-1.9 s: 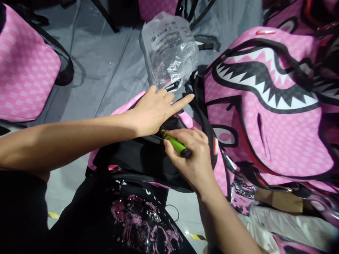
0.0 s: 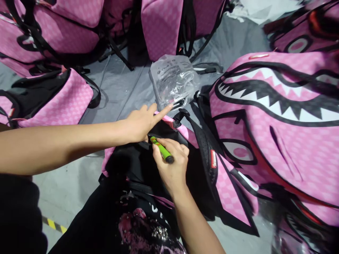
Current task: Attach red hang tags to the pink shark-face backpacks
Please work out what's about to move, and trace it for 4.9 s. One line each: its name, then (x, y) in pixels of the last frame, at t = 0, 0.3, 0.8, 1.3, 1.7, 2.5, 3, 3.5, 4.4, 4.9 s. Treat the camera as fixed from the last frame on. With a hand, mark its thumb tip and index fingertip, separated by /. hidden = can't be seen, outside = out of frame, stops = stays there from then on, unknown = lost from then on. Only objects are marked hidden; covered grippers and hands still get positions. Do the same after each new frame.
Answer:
green marker pen: (162, 150) (164, 151) (158, 146) (157, 145) (158, 146) (159, 146) (156, 144) (231, 105) (183, 101) (220, 112)
pink shark-face backpack: (164, 169) (164, 169) (163, 166) (161, 164) (162, 166) (161, 166) (157, 165) (158, 164) (160, 161) (157, 169)
small dark tag card: hidden hidden hidden hidden hidden hidden hidden hidden (174, 105) (188, 105)
left hand: (145, 137)/(171, 105) (143, 131)/(169, 109) (145, 129)/(168, 110) (146, 130)/(168, 109) (146, 129)/(169, 108) (146, 129)/(166, 111) (144, 127)/(165, 111) (143, 127)/(166, 111) (144, 126)/(166, 112) (173, 107)/(176, 95)
right hand: (154, 146)/(155, 141) (156, 148)/(157, 142) (153, 144)/(153, 139) (150, 144)/(150, 138) (152, 143)/(152, 138) (152, 142)/(152, 137) (149, 141)/(149, 136) (210, 105)/(202, 99) (184, 102)/(180, 102) (196, 107)/(196, 115)

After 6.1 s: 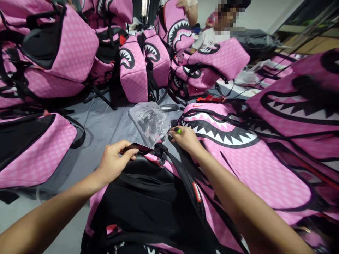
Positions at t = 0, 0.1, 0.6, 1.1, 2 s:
green marker pen: (183, 144) (182, 139) (168, 182) (154, 187) hidden
pink shark-face backpack: (151, 205) (151, 205) (151, 203) (148, 202) (144, 203)
small dark tag card: (139, 148) (145, 149) (150, 172) hidden hidden
left hand: (137, 149)/(136, 153) (141, 150)/(139, 155) (129, 185)/(131, 162) (124, 185)/(117, 159) (119, 178)/(113, 165)

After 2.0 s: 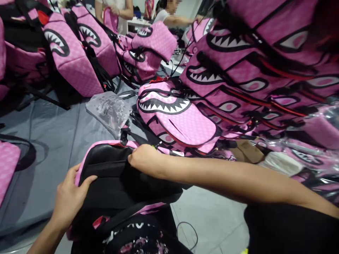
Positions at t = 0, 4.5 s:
pink shark-face backpack: (127, 185) (155, 99)
pink shark-face backpack: (7, 166) (37, 199)
left hand: (92, 174)/(83, 166) (83, 201)/(76, 178)

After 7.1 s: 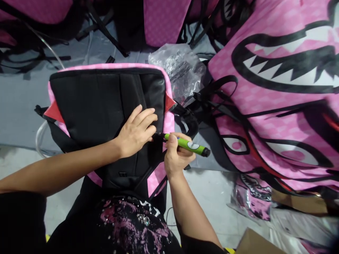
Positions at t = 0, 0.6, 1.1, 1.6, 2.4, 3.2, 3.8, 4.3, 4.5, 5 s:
green marker pen: (185, 144) (180, 139) (182, 136) (182, 135) (184, 135) (208, 190) (188, 187) (181, 174) (175, 167) (175, 151)
pink shark-face backpack: (111, 127) (109, 120) (108, 117) (106, 116) (109, 120) (109, 145) (152, 195) (151, 175) (150, 169) (143, 163)
left hand: (153, 134)/(151, 130) (152, 132)/(152, 130) (151, 134)/(154, 133) (151, 133)/(153, 133) (152, 133)/(152, 131) (146, 146)/(141, 134) (151, 145)/(161, 129) (147, 133)/(181, 101) (150, 134)/(184, 103) (156, 131)/(178, 104)
right hand: (171, 135)/(171, 135) (164, 131)/(165, 133) (164, 130)/(164, 133) (165, 129)/(165, 132) (165, 129)/(166, 132) (181, 169)/(192, 152) (166, 168)/(173, 163) (163, 166)/(160, 152) (164, 158)/(161, 148) (163, 153)/(157, 145)

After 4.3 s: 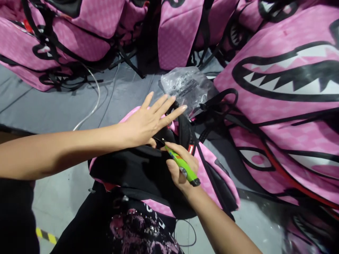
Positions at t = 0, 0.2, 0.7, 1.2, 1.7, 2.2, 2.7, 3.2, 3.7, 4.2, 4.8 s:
green marker pen: (182, 166) (177, 160) (178, 149) (175, 147) (170, 145) (170, 146) (171, 148) (156, 141) (155, 140) (155, 141) (153, 139)
pink shark-face backpack: (156, 169) (156, 166) (150, 160) (150, 155) (152, 155) (152, 155) (152, 160) (156, 161) (156, 160) (154, 159) (152, 159)
left hand: (155, 134)/(183, 107) (159, 137)/(187, 110) (163, 134)/(183, 112) (163, 133)/(181, 111) (160, 133)/(180, 112) (159, 130)/(180, 112) (153, 129)/(175, 105) (141, 129)/(166, 101) (137, 127)/(164, 104) (138, 127)/(164, 102) (138, 126)/(162, 105)
right hand: (166, 159)/(164, 146) (167, 152)/(166, 144) (168, 150)/(164, 144) (168, 147)/(163, 141) (164, 145)/(161, 139) (161, 141)/(161, 140) (161, 142)/(161, 139) (149, 139)/(149, 134) (146, 137)/(145, 132) stops

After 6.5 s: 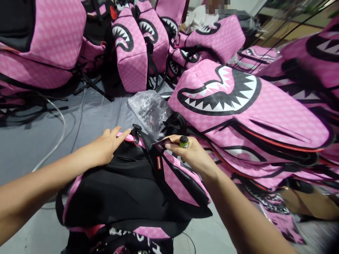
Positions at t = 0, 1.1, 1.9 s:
green marker pen: (184, 142) (124, 163) hidden
pink shark-face backpack: (132, 189) (131, 192) (125, 191)
left hand: (109, 151)/(129, 130) (107, 169)/(98, 144) (103, 165)/(98, 147)
right hand: (167, 144)/(167, 145) (131, 161)/(125, 164) unknown

